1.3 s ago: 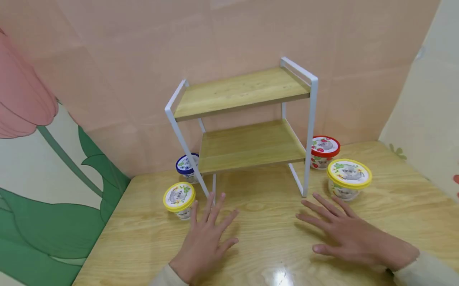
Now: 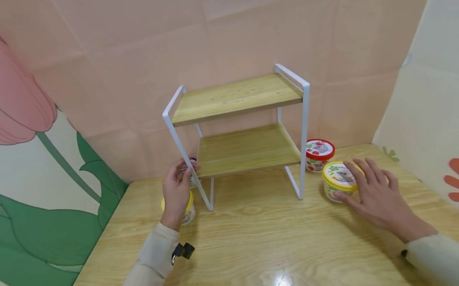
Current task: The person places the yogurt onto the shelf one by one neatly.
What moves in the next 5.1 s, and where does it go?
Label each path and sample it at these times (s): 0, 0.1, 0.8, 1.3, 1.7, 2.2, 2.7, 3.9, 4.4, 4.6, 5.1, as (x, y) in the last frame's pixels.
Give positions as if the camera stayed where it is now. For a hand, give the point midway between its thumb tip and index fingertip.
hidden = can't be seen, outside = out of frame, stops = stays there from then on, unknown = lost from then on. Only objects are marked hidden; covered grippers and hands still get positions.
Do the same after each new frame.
yogurt cup with yellow-rimmed koala lid: (340, 180) (340, 180) (340, 180) (341, 180) (342, 180) (340, 181) (340, 186) (337, 190) stops
right hand: (350, 177) (349, 177) (352, 172) (354, 175) (354, 176) (354, 178) (354, 183) (352, 187) stops

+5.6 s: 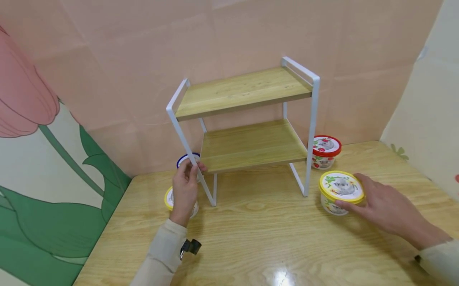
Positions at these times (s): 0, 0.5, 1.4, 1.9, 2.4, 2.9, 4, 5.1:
yogurt cup with yellow-rimmed koala lid: (341, 192) (340, 195) (338, 196) (336, 198) (335, 198) (333, 199) (329, 201) (320, 202)
right hand: (356, 189) (355, 191) (353, 194) (351, 195) (350, 196) (348, 198) (344, 199) (335, 201)

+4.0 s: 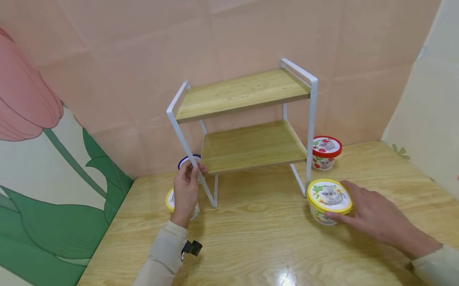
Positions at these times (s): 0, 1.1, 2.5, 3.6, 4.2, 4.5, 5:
yogurt cup with yellow-rimmed koala lid: (329, 202) (321, 203) (310, 205) (308, 205) (306, 206) (307, 202) (307, 200)
right hand: (345, 200) (335, 201) (323, 204) (318, 201) (315, 202) (316, 198) (316, 196)

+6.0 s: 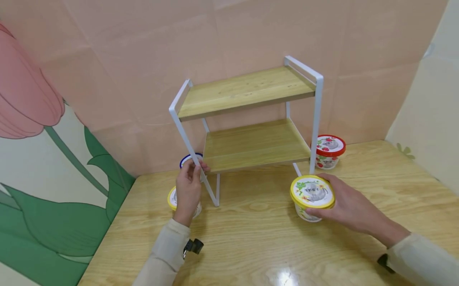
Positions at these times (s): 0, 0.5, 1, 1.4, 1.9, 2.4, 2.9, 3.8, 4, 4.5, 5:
yogurt cup with yellow-rimmed koala lid: (312, 198) (313, 196) (313, 195) (313, 194) (313, 192) (313, 192) (314, 190) (315, 188) (315, 187) stops
right hand: (321, 193) (322, 191) (322, 190) (322, 188) (322, 187) (323, 186) (324, 185) (323, 183) (322, 183) (320, 180) (321, 179)

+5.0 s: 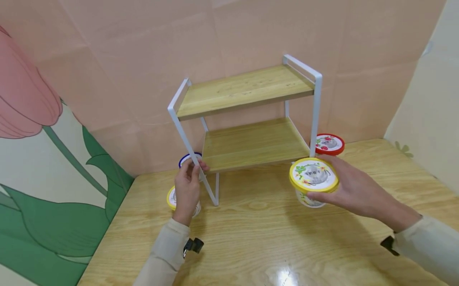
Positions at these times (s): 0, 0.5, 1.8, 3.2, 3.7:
yogurt cup with yellow-rimmed koala lid: (313, 182) (314, 181) (313, 173) (313, 170) (314, 168)
right hand: (320, 177) (321, 176) (320, 169) (320, 165) (319, 164)

